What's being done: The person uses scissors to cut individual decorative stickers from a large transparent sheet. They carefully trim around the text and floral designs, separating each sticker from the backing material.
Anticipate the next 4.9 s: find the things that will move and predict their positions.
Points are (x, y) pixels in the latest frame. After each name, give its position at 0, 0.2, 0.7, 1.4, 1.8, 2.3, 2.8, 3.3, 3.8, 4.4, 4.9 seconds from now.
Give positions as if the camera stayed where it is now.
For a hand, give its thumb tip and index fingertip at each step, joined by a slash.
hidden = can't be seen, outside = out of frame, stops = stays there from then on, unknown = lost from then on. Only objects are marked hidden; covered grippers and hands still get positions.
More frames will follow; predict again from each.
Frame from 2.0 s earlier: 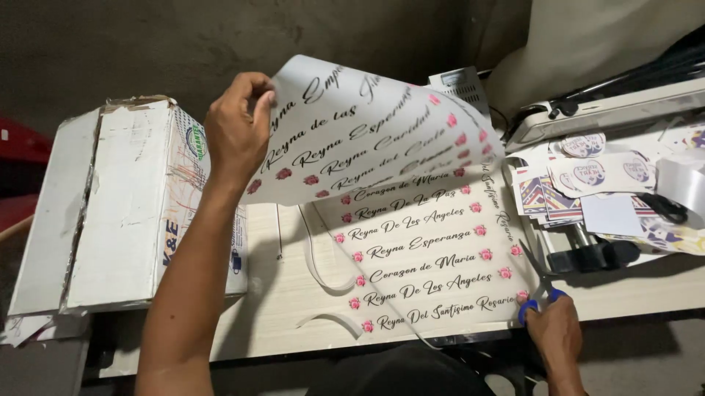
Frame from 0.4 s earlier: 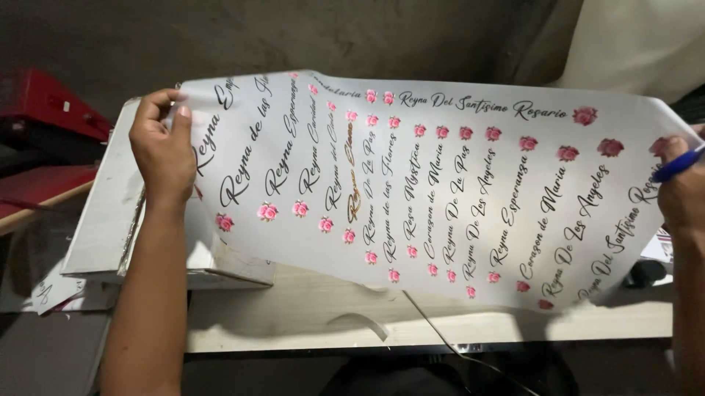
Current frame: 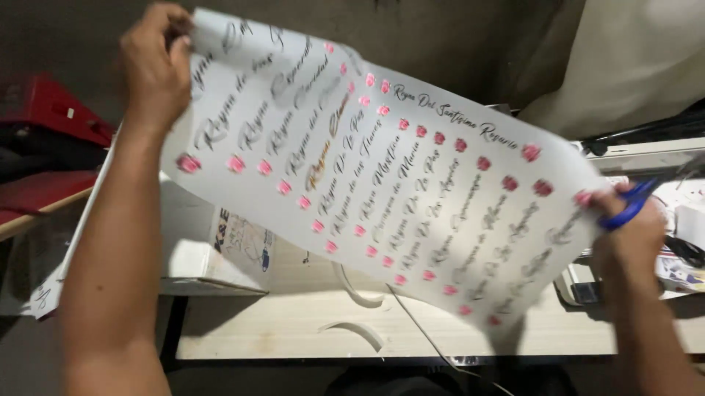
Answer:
large translucent printed sticker sheet: (380, 176) (333, 144) (333, 152) (345, 167) (346, 160) (348, 145) (358, 149) (373, 162) (377, 169) (350, 161) (346, 147)
blue-handled scissors: (637, 198) (543, 260) (483, 257) (483, 243) (483, 237) (483, 237) (483, 237) (483, 237) (483, 237) (479, 235) (475, 240)
"Reyna Emperatriz" sticker strip: hidden (455, 124) (455, 124) (455, 124) (455, 124) (428, 124) (443, 146) (498, 209) (516, 239) (517, 264) (517, 264)
right hand: (601, 197)/(611, 193) (496, 274)/(506, 267) (451, 272)/(460, 264) (487, 268)/(495, 259) (467, 205)/(475, 190) (433, 159)/(434, 130) (454, 159)/(442, 149) (536, 251)/(533, 227) (542, 279)/(550, 262) (490, 257)/(494, 251) (474, 268)/(476, 258)

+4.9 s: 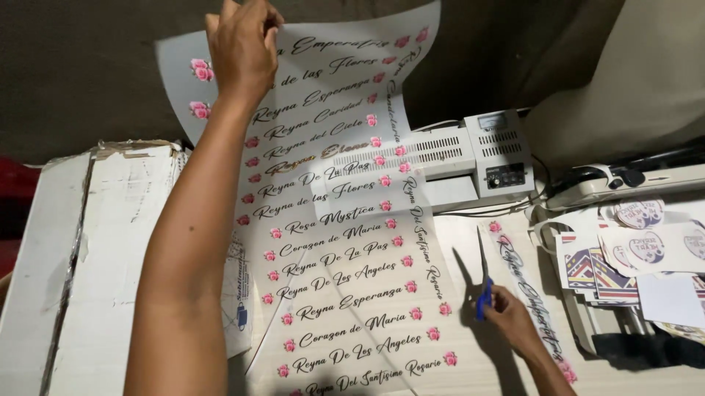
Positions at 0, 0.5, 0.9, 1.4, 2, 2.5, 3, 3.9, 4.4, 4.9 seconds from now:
large translucent printed sticker sheet: (328, 198) (333, 215) (334, 230) (332, 238) (335, 247) (338, 250) (336, 250) (341, 258) stops
blue-handled scissors: (485, 282) (459, 309) (455, 313) (488, 339) (487, 358) (498, 363) outside outside outside outside
left hand: (273, 28)/(276, 21) (286, 73)/(284, 44) (411, 344)/(413, 323) (427, 377)/(427, 344) (426, 380)/(427, 348) (447, 382)/(458, 388) (457, 376)/(460, 379) (458, 383)/(463, 387) (458, 389)/(462, 395) (459, 395)/outside
right hand: (482, 305)/(483, 290) (457, 328)/(463, 310) (455, 336)/(467, 312) (473, 342)/(477, 342) (469, 366)/(486, 364) (482, 361)/(485, 358) outside outside outside outside

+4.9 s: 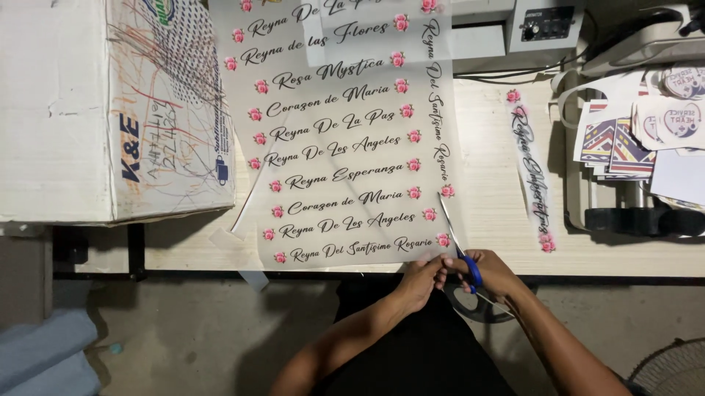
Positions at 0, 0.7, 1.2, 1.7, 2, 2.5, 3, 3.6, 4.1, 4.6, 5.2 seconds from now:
large translucent printed sticker sheet: (336, 121) (340, 120) (347, 122) (349, 121) (350, 120) (355, 124) (360, 117) (364, 111) (364, 114) (369, 123) (379, 121)
blue-handled scissors: (460, 253) (454, 233) (449, 213) (446, 207) (447, 206) (450, 168) (454, 167) (456, 173) (457, 169) (461, 140) (475, 103)
left hand: (443, 258)/(444, 263) (446, 262)/(451, 270) (447, 271)/(448, 279) (446, 271)/(448, 280) (446, 272)/(449, 282) (451, 285)/(452, 291) (469, 323)/(477, 311) (454, 238)/(450, 229) (449, 248)/(450, 245) (450, 261)/(451, 259) (455, 299)/(453, 297)
right hand: (448, 261)/(458, 273) (440, 240)/(449, 252) (433, 220)/(437, 232) (430, 212)/(431, 224) (431, 212)/(439, 225) (431, 173)/(440, 187) (435, 176)/(445, 183) (440, 176)/(448, 190) (438, 171)/(450, 187) (442, 141)/(444, 155) (457, 102)/(463, 120)

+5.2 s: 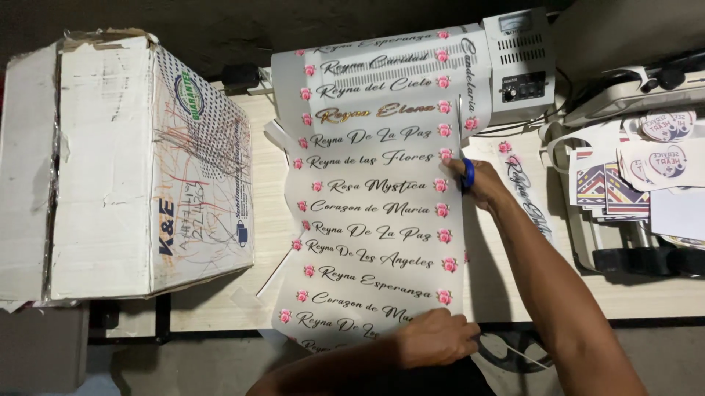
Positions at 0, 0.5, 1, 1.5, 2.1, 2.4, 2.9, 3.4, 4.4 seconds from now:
large translucent printed sticker sheet: (377, 181) (373, 182) (374, 168) (376, 168) (382, 174) (385, 180) (384, 181) (386, 185) (382, 195)
blue-handled scissors: (464, 161) (463, 162) (462, 169) (465, 171) (473, 155) (472, 151) (471, 138) (467, 135) (462, 100)
left hand: (461, 353)/(460, 350) (467, 314)/(486, 313) (456, 222)/(453, 221) (458, 239)/(453, 241) (469, 269)/(468, 269) (475, 282)/(470, 282) (483, 297)/(471, 290) (476, 301)/(465, 300) (484, 330)/(476, 327)
right hand: (447, 161)/(455, 176) (447, 169)/(454, 176) (446, 174)/(454, 181) (447, 174)/(446, 182) (454, 159)/(453, 169) (452, 153)/(457, 165) (450, 139)/(451, 151) (447, 137)/(456, 149) (443, 100)/(451, 113)

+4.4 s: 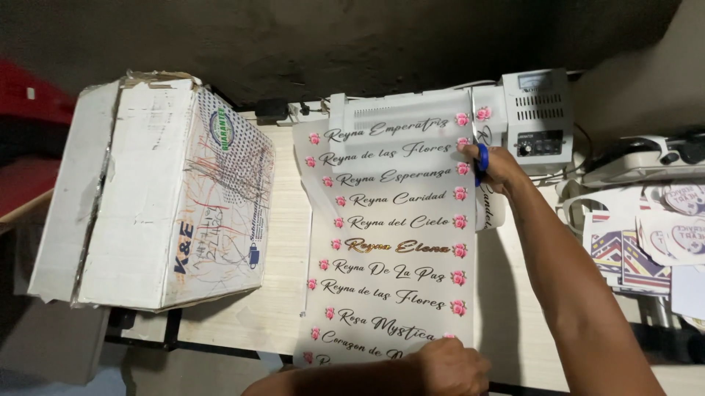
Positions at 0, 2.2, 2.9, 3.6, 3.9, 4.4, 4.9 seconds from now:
large translucent printed sticker sheet: (388, 236) hidden (360, 187) (333, 174) stops
blue-handled scissors: (479, 148) (536, 238) (568, 131) (503, 205) (490, 191) (492, 231) (527, 188)
"Reyna Candelaria" sticker strip: hidden (496, 231) (517, 160) (437, 218) (425, 227) (341, 206) (336, 227)
"Reyna Del Santisimo Rosario" sticker strip: hidden (462, 253) (457, 282) (421, 288) (436, 288) (457, 285) (513, 233)
right hand: (460, 147)/(468, 160) (507, 247)/(534, 249) (525, 183)/(565, 144) (485, 253)/(475, 189) (473, 243)/(472, 205) (481, 266)/(471, 236) (507, 225)/(505, 201)

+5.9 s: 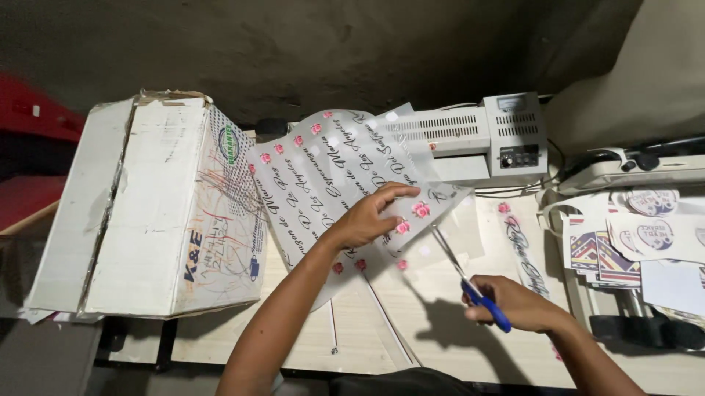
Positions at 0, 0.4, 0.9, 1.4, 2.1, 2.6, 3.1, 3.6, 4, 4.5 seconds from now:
blue-handled scissors: (469, 286) (459, 284) (458, 280) (463, 246) (659, 288) (623, 161) (629, 353) (587, 362) (527, 258) (578, 232)
"Reyna Candelaria" sticker strip: (443, 198) (454, 206) (455, 208) (462, 199) (553, 255) (542, 178) (546, 257) (545, 283) (545, 283) hidden
"Reyna Del Santisimo Rosario" sticker strip: (388, 244) (398, 267) (396, 264) (424, 270) (343, 202) (437, 230) (442, 240) (461, 257) (472, 270) (458, 237)
left hand: (400, 222)/(419, 192) (408, 236)/(437, 203) (411, 243)/(438, 205) (434, 262)/(441, 212) (331, 202)/(327, 180) (409, 231)/(424, 214) (418, 243)/(430, 231) (448, 253)/(453, 243) (441, 283)/(448, 270) (350, 251)/(346, 228)
right hand: (465, 312)/(470, 301) (448, 310)/(456, 300) (448, 302)/(463, 301) (436, 271)/(446, 254) (625, 270)/(636, 273) (588, 158)/(592, 150) (603, 327)/(614, 333) (576, 344)/(597, 357) (509, 254)/(487, 242) (543, 220)/(548, 213)

